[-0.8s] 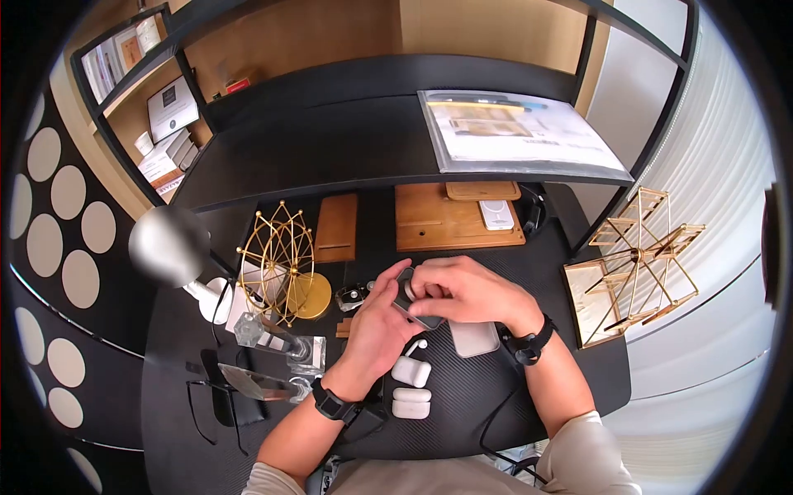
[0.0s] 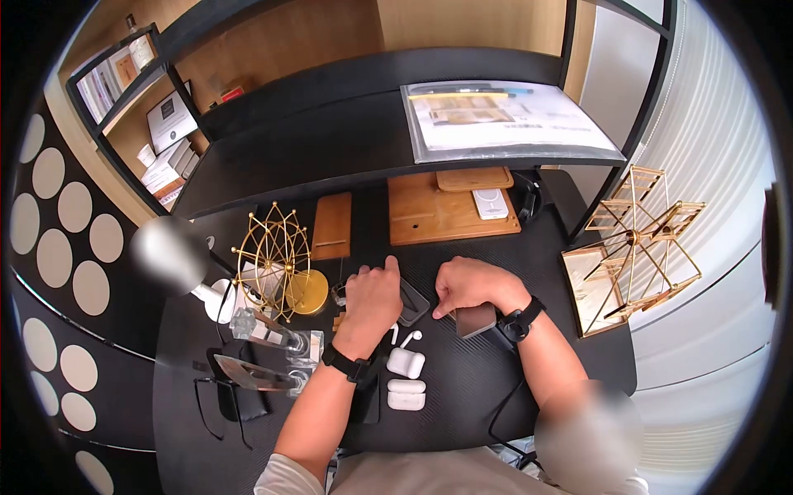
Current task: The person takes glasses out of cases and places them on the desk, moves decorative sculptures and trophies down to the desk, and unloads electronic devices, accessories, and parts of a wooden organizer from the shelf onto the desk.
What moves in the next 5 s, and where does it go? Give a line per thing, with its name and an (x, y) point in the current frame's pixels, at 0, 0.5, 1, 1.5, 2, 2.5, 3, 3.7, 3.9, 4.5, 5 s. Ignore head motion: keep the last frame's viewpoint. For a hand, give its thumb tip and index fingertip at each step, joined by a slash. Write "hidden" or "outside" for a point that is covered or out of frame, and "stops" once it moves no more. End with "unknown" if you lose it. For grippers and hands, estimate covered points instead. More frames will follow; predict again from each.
dark gray flat case: (410, 303) (413, 304) (401, 296) (394, 300) stops
translucent gray case lid: (475, 321) (463, 294) (452, 288) (430, 299) stops
small pointed metal tool with ring: (446, 316) (437, 335) stops
white magnetic battery pack: (491, 204) (491, 204) (491, 204) (486, 202) (474, 236) (460, 365) (455, 376) stops
small wooden tray: (475, 179) (475, 179) (475, 179) (475, 179) (475, 179) (475, 179) (475, 179) (459, 196) (418, 201) (357, 221) (359, 220)
left hand: (386, 291)/(386, 274) (402, 306)/(401, 293) (419, 343)/(421, 322) (420, 352)/(420, 332) (422, 354)/(423, 328) (409, 340)/(416, 317) (416, 336)/(413, 309) (391, 232)/(368, 220) (374, 229)/(354, 220) (375, 303)/(373, 301) (440, 249)/(435, 226)
right hand: (438, 316)/(449, 303) (432, 256)/(447, 270) (466, 289)/(473, 276) (479, 221)/(492, 219) (481, 257)/(497, 238) (466, 393)/(477, 361) (466, 267)/(472, 261) (489, 195)/(487, 181) (450, 205)/(452, 192) (353, 252)/(356, 241) (460, 185)/(462, 178)

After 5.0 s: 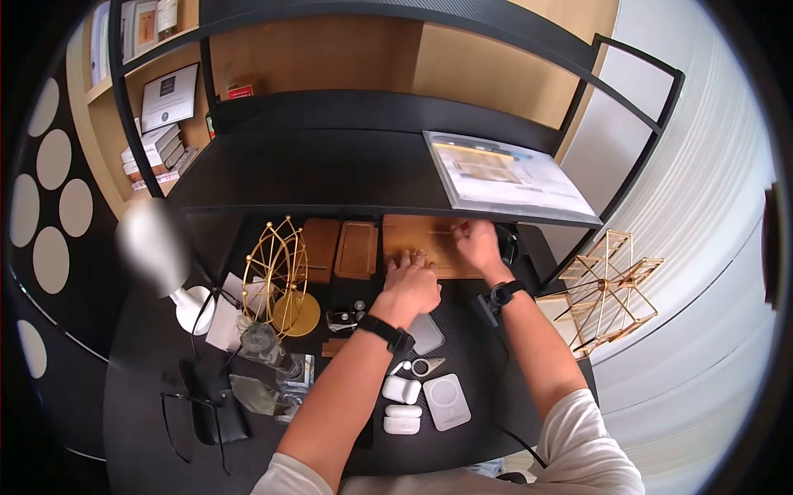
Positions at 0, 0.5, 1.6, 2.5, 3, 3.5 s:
slotted wooden organizer panel: hidden hidden hidden (458, 252) (420, 266) (427, 275)
left hand: (437, 286)/(430, 264) (425, 286)/(426, 266) (423, 288)/(430, 268) (421, 261)/(417, 261) (428, 324)/(427, 320) (405, 340)/(408, 336)
right hand: (454, 230)/(455, 224) (461, 209)/(465, 192) (465, 206)/(469, 187) (464, 247)/(465, 238) (413, 264)/(420, 253) (493, 253)/(514, 239)

